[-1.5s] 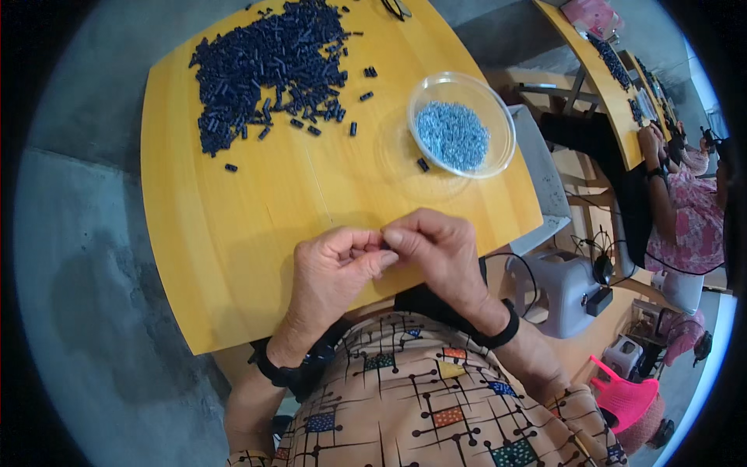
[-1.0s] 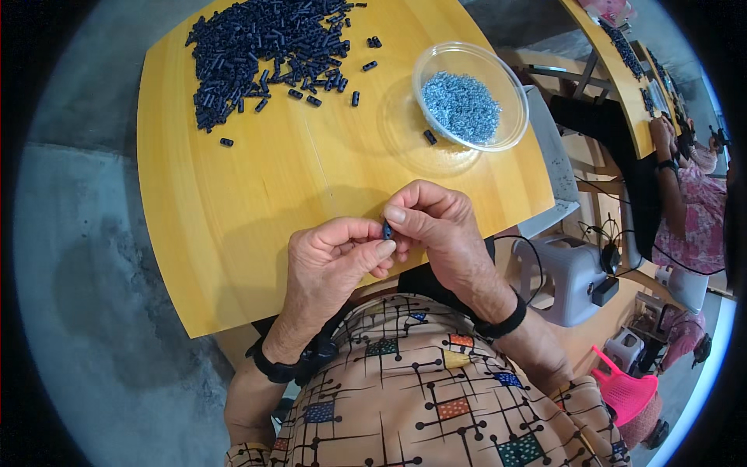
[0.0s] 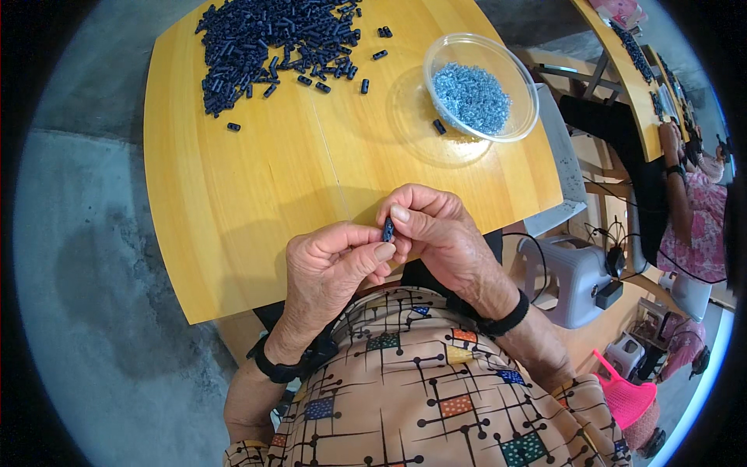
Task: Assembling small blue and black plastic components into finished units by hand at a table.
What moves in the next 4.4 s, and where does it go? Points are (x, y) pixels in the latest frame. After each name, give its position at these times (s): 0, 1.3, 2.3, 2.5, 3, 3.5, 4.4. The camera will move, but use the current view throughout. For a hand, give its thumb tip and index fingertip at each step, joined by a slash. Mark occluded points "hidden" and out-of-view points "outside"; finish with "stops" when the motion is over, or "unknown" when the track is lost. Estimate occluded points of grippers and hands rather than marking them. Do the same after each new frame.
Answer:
small dark plastic piece: (439, 126) (439, 126) (308, 115) (302, 117) (298, 115) (300, 115) (355, 144)
small dark plastic piece: (320, 76) (320, 76) (320, 76) (320, 76) (320, 76) (338, 91) (384, 134)
left hand: (385, 248)/(387, 240) (441, 138)/(434, 116) (314, 130)/(311, 117) (308, 130)/(307, 113) (308, 128)/(310, 112) (308, 128)/(311, 115) (363, 157)/(362, 144)
right hand: (397, 207)/(385, 218) (580, 187)/(583, 181) (475, 124)/(477, 117) (381, 135)/(371, 114) (345, 87)/(341, 79) (334, 99)/(330, 88) (401, 137)/(387, 137)

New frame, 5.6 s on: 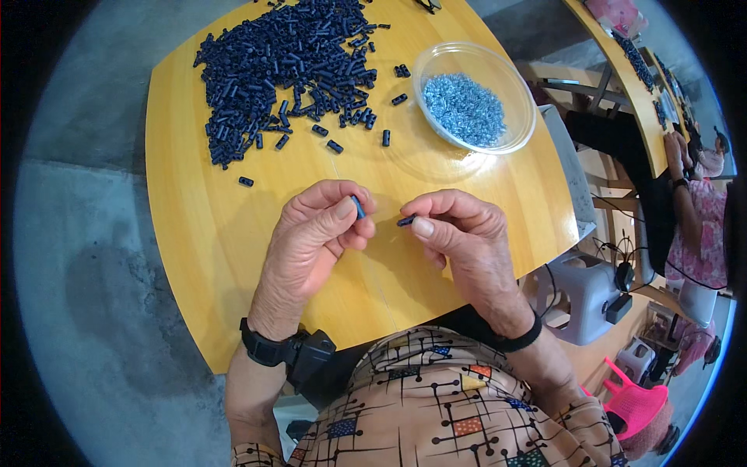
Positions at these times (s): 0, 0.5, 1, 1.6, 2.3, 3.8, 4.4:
small dark plastic piece: (406, 221) (399, 207) (379, 227) stops
left hand: (347, 199)/(358, 190) (347, 202)/(351, 189) (353, 212)/(352, 194) (363, 219)/(361, 206) (356, 207)/(354, 199) (352, 202)/(353, 193) (343, 196)/(347, 194)
right hand: (413, 224)/(406, 212) (415, 209)/(411, 201) (489, 152)/(491, 140) (474, 130)/(469, 118) (463, 107)/(461, 102) (465, 84)/(458, 85) (467, 85)/(462, 92)

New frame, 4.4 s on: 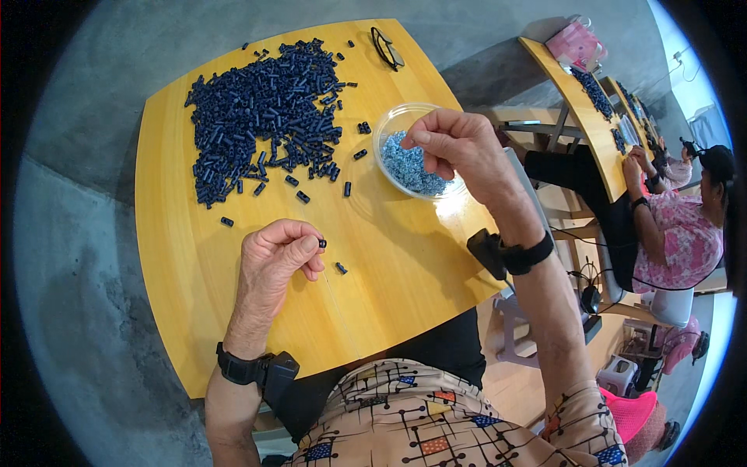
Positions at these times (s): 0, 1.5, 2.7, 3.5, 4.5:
small dark plastic piece: (321, 243) (343, 264) (351, 264) stops
left hand: (311, 238)/(315, 236) (335, 270)/(337, 251) (351, 272)/(348, 258) stops
right hand: (418, 140)/(415, 146) (361, 260)/(353, 252) (366, 266)/(369, 255) (369, 263)/(370, 252) (363, 262)/(360, 253)

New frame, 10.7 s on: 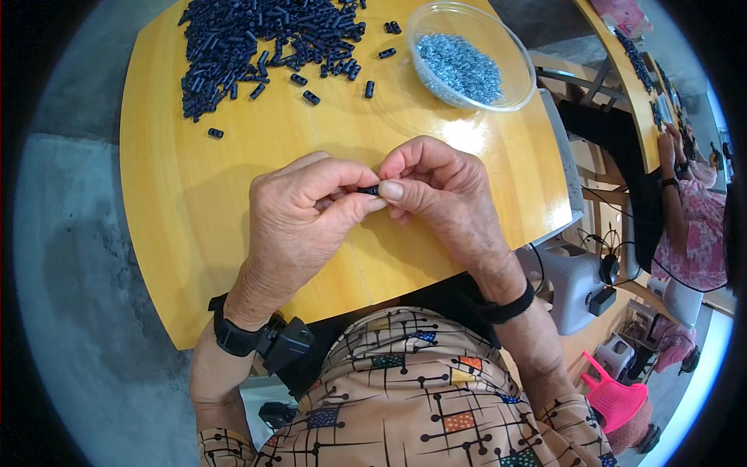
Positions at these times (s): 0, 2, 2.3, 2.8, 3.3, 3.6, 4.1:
small dark plastic piece: (369, 190) (323, 145) (340, 159) (384, 205) (391, 233) (389, 238) (387, 246)
small dark plastic piece: hidden hidden hidden (409, 199) (415, 221) (410, 228) (409, 236)
left hand: (374, 198)/(367, 182) (325, 154)/(322, 142) (341, 169)/(336, 155) (384, 216)/(376, 197) (392, 239)/(389, 224) unknown
right hand: (382, 186)/(385, 177) (345, 171)/(354, 162) (388, 181)/(376, 166) (423, 202)/(406, 186) (426, 217)/(406, 206) (418, 222)/(399, 213) (410, 239)/(404, 221)

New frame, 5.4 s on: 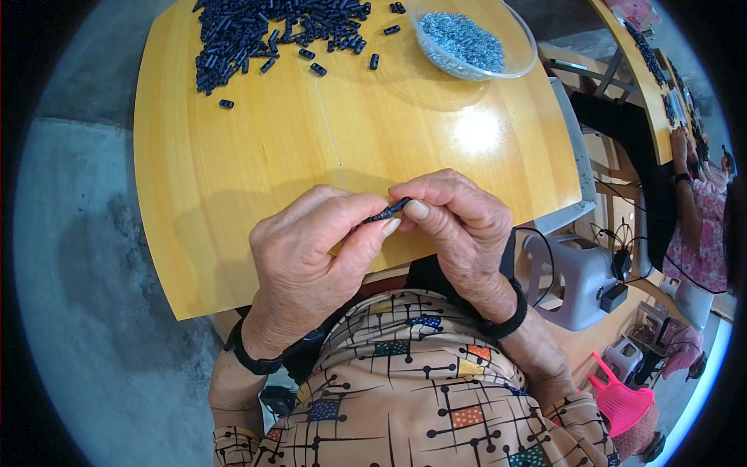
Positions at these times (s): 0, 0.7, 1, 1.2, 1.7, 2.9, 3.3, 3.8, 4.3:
small dark plastic piece: (379, 216) (380, 215) (380, 213) (382, 212) (372, 201) (350, 203) hidden hidden hidden
small dark plastic piece: (400, 205) (393, 207) (391, 207) (390, 206) (376, 199) (357, 198) hidden hidden hidden
left hand: (381, 220)/(377, 206) (379, 222)/(372, 207) (379, 220)/(373, 205) (379, 219)/(375, 205) (367, 208)/(364, 197) (348, 205)/(348, 193) (353, 211)/(355, 209) (365, 215)/(364, 208) (360, 222)/(361, 216)
right hand: (403, 208)/(399, 193) (396, 208)/(397, 196) (395, 208)/(394, 196) (393, 209)/(393, 194) (385, 217)/(380, 185) (375, 233)/(362, 189) (385, 242)/(369, 198) (379, 203)/(380, 192) (384, 202)/(378, 189)

